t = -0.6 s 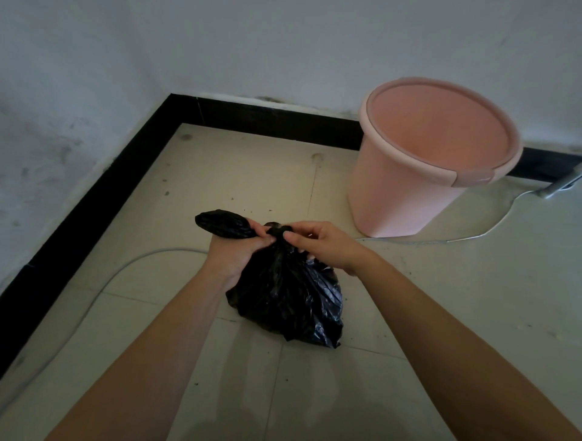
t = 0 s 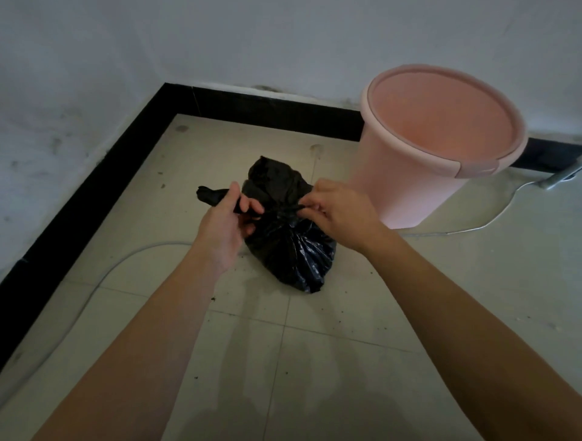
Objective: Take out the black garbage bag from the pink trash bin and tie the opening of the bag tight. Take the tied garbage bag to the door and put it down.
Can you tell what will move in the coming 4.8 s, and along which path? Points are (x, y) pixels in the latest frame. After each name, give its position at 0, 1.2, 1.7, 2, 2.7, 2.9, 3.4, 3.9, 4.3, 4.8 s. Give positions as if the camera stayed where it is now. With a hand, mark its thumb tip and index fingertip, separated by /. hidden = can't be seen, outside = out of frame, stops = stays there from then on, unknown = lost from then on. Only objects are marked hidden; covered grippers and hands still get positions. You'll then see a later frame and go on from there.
tied black garbage bag: (286, 232) (279, 266) (238, 58) hidden hidden hidden hidden hidden hidden hidden
left hand: (235, 185)/(241, 210) (245, 262)/(251, 262) outside/(158, 47) unknown
right hand: (301, 209)/(299, 204) (300, 254)/(304, 252) outside/(303, 21) unknown

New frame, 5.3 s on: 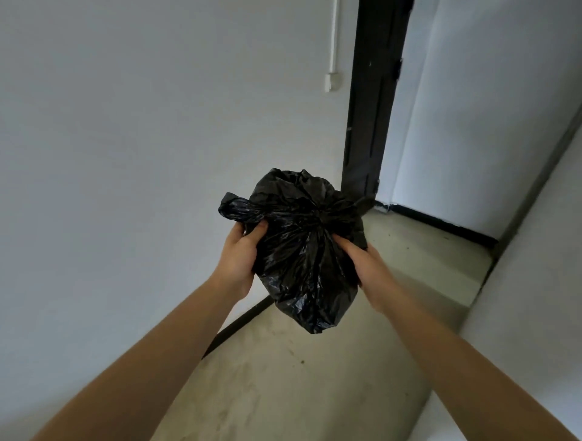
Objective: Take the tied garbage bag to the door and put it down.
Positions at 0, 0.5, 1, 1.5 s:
tied black garbage bag: (307, 247) (303, 171) (302, 189) (298, 275)
left hand: (267, 220)/(266, 209) (283, 158)/(282, 156) (290, 182)/(290, 182) (287, 268)/(287, 269)
right hand: (328, 236)/(330, 233) (314, 164)/(316, 163) (308, 188)/(314, 189) (306, 277)/(308, 278)

